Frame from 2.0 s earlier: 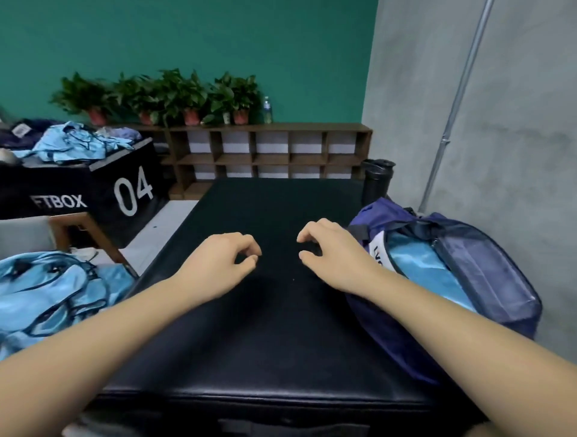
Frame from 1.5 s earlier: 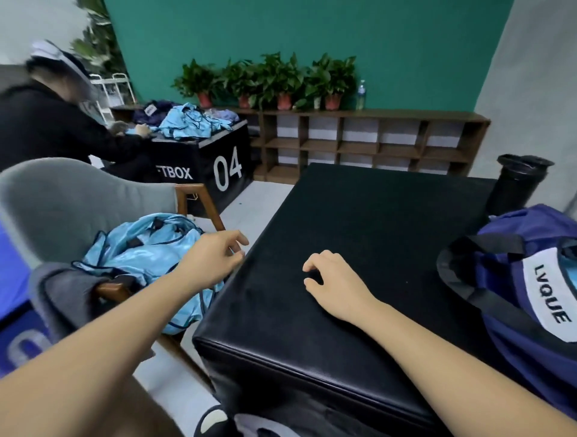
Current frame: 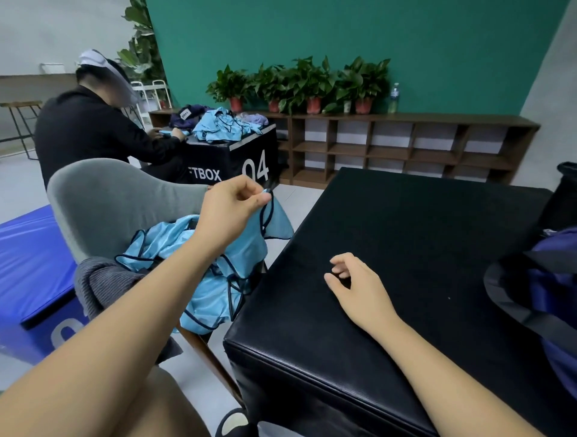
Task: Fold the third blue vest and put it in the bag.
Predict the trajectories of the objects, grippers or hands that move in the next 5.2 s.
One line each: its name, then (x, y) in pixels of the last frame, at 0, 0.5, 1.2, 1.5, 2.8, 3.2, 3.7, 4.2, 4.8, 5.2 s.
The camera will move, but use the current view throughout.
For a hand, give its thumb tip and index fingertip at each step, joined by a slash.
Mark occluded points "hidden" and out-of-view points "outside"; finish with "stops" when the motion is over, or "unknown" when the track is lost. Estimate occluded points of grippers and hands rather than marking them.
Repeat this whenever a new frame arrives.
light blue vest with black trim: (242, 252) (346, 243) (421, 283) (438, 317) (413, 276) (389, 270) (429, 248) (440, 231) (468, 262) (472, 261)
left hand: (268, 195)/(262, 201) (401, 162)/(392, 170) (445, 202)/(427, 219) (528, 277)/(454, 257) (426, 194)/(422, 202) (415, 180)/(416, 164) (408, 262)/(384, 264) (351, 225)/(347, 220) (366, 242)/(345, 261) (371, 209)/(366, 223)
right hand: (329, 276)/(331, 268) (379, 252)/(375, 233) (533, 204)/(549, 235) (570, 188)/outside (526, 213)/(540, 208) (431, 203)/(412, 204) (527, 120)/(495, 138) outside outside outside

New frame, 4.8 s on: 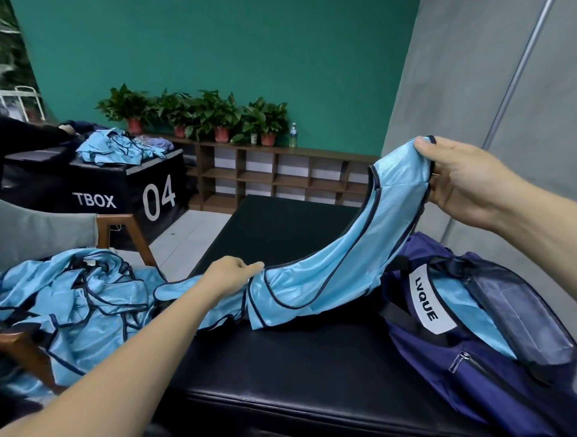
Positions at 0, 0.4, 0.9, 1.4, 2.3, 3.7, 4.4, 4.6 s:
light blue vest with black trim: (329, 270) (330, 269) (317, 239) (330, 189) (309, 233) (276, 327) (277, 320) (274, 315)
left hand: (261, 262)/(245, 281) (262, 234)/(259, 246) (189, 95)/(209, 108) outside outside (221, 235)/(219, 236) (234, 231)/(235, 227) (232, 228)/(231, 224)
right hand: (416, 142)/(401, 154) (428, 144)/(416, 160) (514, 58)/(480, 72) outside outside (335, 243)/(339, 242) (345, 242)/(345, 242) (341, 244)/(342, 244)

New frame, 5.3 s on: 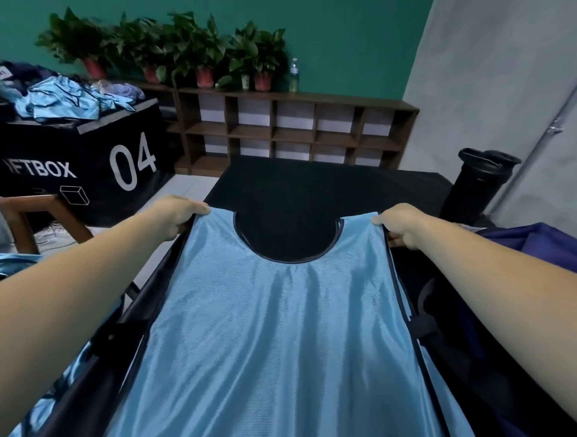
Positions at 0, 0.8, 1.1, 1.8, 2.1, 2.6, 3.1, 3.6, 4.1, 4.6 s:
light blue vest with black trim: (281, 338) (268, 354) (269, 384) outside outside outside (275, 421) outside outside outside
left hand: (210, 213)/(209, 211) (201, 210)/(185, 201) (211, 239)/(203, 227) (234, 411)/(232, 403) (217, 413)/(216, 403) (222, 415)/(219, 406) (219, 420)/(219, 405) outside outside outside
right hand: (375, 224)/(374, 227) (373, 222)/(374, 210) (376, 240)/(385, 243) (414, 383)/(440, 385) (436, 371)/(446, 355) (358, 363)/(349, 330) (364, 323)/(381, 303) outside outside outside

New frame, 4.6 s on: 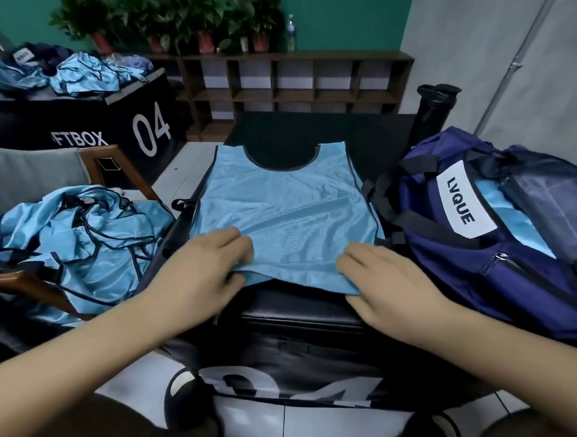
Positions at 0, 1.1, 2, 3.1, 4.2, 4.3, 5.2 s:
light blue vest with black trim: (284, 225) (277, 192) (280, 211) (283, 210) (282, 205) (282, 207) (282, 212)
left hand: (235, 276)/(244, 266) (155, 168)/(161, 163) (184, 160)/(180, 150) (207, 159)/(198, 156) (206, 172)/(201, 169) (215, 166)/(213, 166) (219, 166)/(210, 163)
right hand: (352, 298)/(350, 281) (388, 190)/(398, 200) (377, 140)/(377, 154) (357, 160)/(360, 151) (351, 167)/(357, 163) (345, 167)/(355, 163) (348, 163)/(349, 157)

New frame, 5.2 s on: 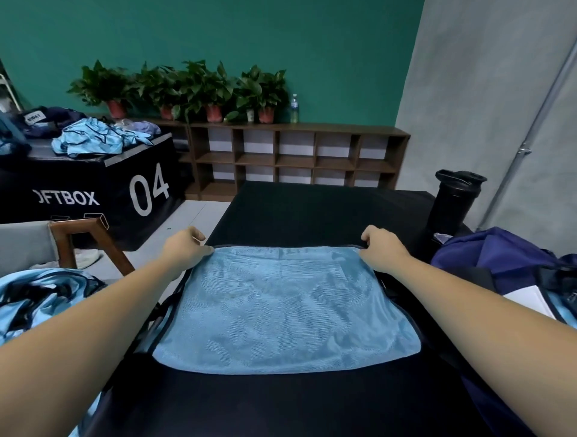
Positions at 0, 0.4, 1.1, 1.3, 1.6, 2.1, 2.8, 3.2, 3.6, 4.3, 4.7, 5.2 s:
light blue vest with black trim: (285, 308) (286, 309) (283, 226) (275, 199) (266, 223) (196, 213) (295, 326) (298, 343) (300, 349) (312, 349) (323, 344) (324, 348)
left hand: (212, 249)/(202, 245) (216, 255)/(204, 255) (178, 155)/(164, 159) (155, 133)/(132, 140) (126, 135)/(103, 143) outside outside outside outside outside/(313, 432) (205, 399)/(218, 392) (177, 376)/(175, 376)
right hand: (365, 251)/(365, 244) (360, 256)/(360, 254) (390, 159)/(395, 158) (397, 138)/(403, 136) (395, 133)/(397, 131) (347, 116)/(343, 108) (395, 246)/(399, 249) (370, 288)/(367, 277) outside outside outside (409, 415)/(429, 412)

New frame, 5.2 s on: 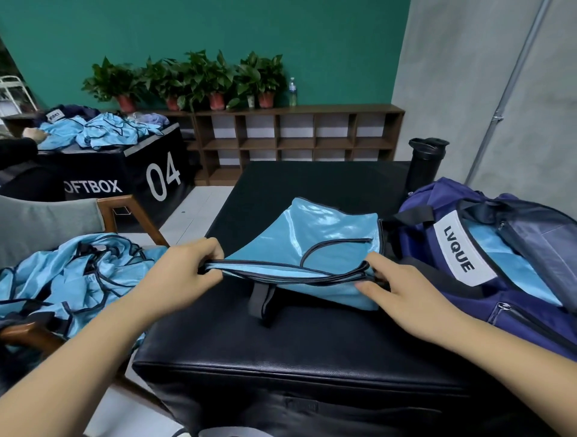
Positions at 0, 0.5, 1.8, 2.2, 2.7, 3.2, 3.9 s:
light blue vest with black trim: (307, 254) (296, 308) (289, 297) (287, 295) (294, 293) (298, 295) (289, 307)
left hand: (214, 274)/(213, 271) (224, 272)/(222, 268) (272, 293)/(276, 275) (269, 289)/(267, 247) (280, 323)/(284, 295) (253, 315)/(260, 307) (241, 269)/(264, 267)
right hand: (358, 285)/(372, 284) (359, 267)/(357, 270) (309, 283)/(296, 268) (308, 284)/(303, 253) (320, 268)/(317, 246) (337, 266)/(336, 263) (329, 325)/(344, 321)

